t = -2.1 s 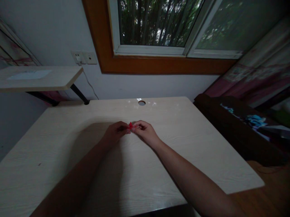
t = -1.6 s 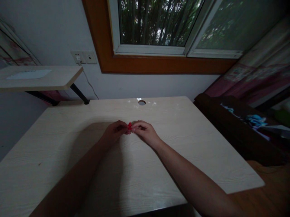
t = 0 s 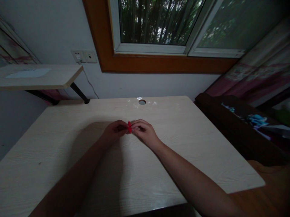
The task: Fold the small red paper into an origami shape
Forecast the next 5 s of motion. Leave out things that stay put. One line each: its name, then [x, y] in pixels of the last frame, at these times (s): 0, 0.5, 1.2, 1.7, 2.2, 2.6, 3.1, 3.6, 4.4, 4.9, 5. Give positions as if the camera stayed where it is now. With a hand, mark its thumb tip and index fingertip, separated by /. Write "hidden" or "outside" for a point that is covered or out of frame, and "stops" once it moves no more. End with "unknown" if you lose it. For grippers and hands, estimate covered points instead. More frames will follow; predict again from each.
right hand: [131, 130]/[131, 129] [132, 129]/[131, 129] [132, 128]/[133, 127] [131, 128]/[135, 123] [132, 129]/[132, 127] [132, 128]/[131, 125] [132, 128]/[131, 126] [132, 128]/[131, 127] stops

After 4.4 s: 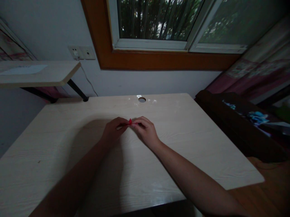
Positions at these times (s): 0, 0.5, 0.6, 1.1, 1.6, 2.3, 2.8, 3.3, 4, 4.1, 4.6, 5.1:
left hand: [129, 126]/[129, 124] [129, 126]/[128, 125] [129, 126]/[128, 126] [129, 126]/[128, 125] [130, 126]/[127, 124] [129, 126]/[123, 120] [129, 127]/[123, 121] [128, 126]/[120, 121] [128, 126]/[120, 122] [128, 126]/[120, 122] [128, 126]/[122, 122] [127, 126]/[123, 121]

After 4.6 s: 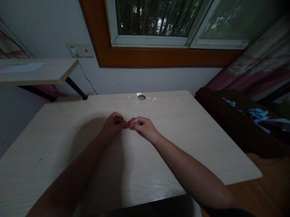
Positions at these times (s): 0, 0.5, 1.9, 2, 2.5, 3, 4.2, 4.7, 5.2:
left hand: [128, 124]/[122, 120] [127, 123]/[122, 118] [125, 121]/[126, 119] [124, 121]/[126, 119] [124, 122]/[127, 121] [124, 122]/[127, 122] [127, 121]/[126, 120] [126, 123]/[127, 122] [128, 123]/[128, 124]

